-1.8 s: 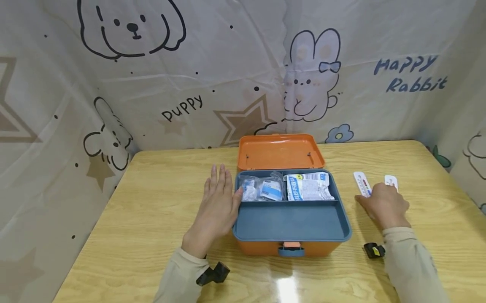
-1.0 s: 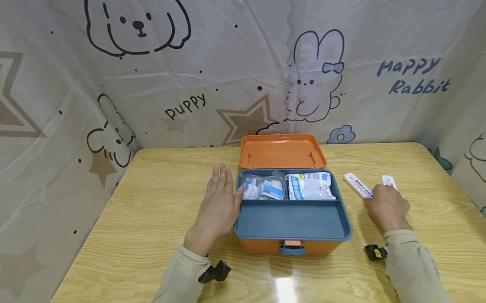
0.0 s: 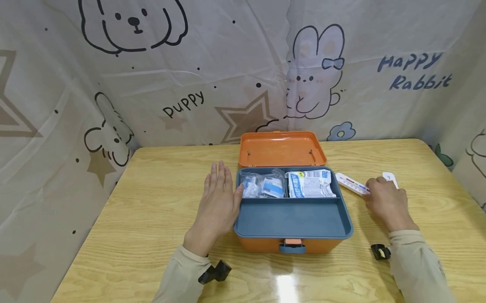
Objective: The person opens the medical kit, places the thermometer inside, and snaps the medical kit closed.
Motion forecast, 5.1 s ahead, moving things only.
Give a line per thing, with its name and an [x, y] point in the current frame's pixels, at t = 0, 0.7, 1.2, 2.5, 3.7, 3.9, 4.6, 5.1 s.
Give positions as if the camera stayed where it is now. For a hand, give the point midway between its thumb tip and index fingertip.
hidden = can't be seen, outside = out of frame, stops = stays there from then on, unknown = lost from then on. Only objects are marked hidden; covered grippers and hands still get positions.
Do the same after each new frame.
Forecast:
white thermometer with colored scale: [355, 186] [358, 186] [361, 185] [365, 183] [362, 177] [360, 176] [358, 172] [357, 169]
right hand: [362, 191] [366, 191] [370, 192] [375, 187] [372, 184] [370, 182] [368, 177] [367, 175]

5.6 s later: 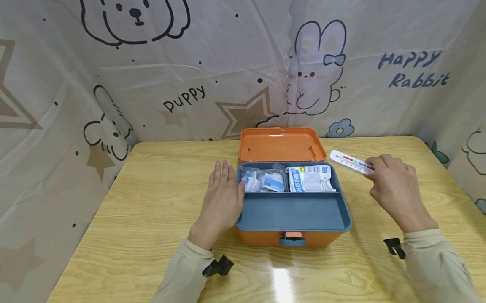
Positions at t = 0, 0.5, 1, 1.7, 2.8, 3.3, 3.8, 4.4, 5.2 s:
white thermometer with colored scale: [355, 164] [352, 164] [351, 164] [345, 167] [335, 170] [332, 173] [329, 176] [323, 179] [312, 187]
right hand: [365, 169] [363, 168] [361, 168] [356, 170] [345, 172] [342, 174] [339, 177] [333, 181] [322, 187]

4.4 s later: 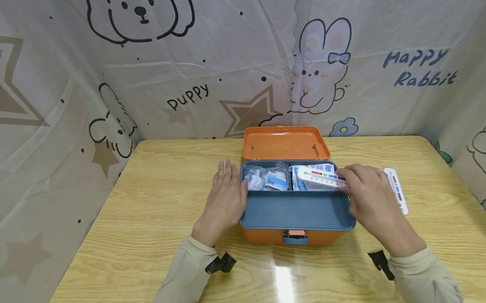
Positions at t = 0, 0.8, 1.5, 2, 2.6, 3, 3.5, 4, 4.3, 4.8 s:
white thermometer with colored scale: [327, 178] [315, 186] [303, 193] [295, 206] [294, 204] stops
right hand: [337, 180] [325, 186] [312, 192] [302, 202] [299, 202] [298, 203] [297, 202] [297, 200] [302, 197] [342, 175]

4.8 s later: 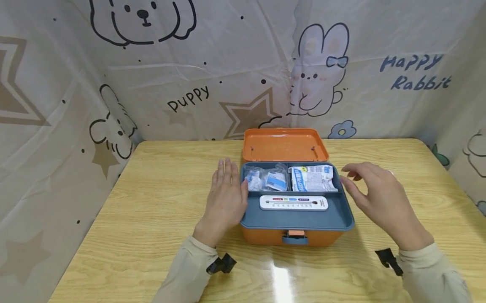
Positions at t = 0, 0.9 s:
right hand: [340, 176] [398, 184]

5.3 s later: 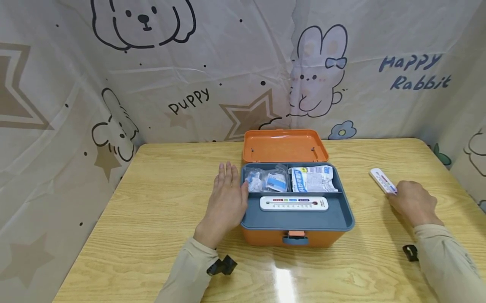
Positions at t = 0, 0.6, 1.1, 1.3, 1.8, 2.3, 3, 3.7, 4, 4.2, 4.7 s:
white thermometer with colored scale: [386, 183] [384, 182] [383, 181] [381, 181] [379, 178] [376, 178] [375, 176] [373, 176] stops
right hand: [390, 197] [388, 194] [387, 193] [386, 192] [382, 190] [380, 189] [378, 188] [376, 185] stops

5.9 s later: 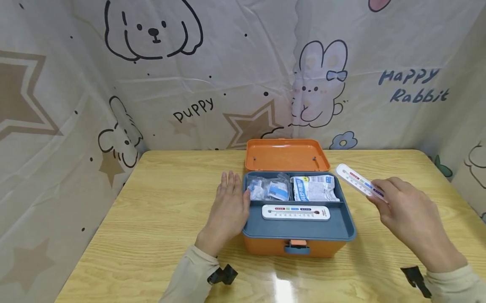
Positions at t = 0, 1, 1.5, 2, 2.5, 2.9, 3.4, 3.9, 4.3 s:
white thermometer with colored scale: [363, 184] [353, 187] [351, 187] [345, 191] [341, 194] [339, 194] [338, 196] [332, 201] [328, 202]
right hand: [367, 191] [359, 192] [356, 192] [351, 195] [345, 197] [345, 199] [343, 200] [335, 204] [332, 205]

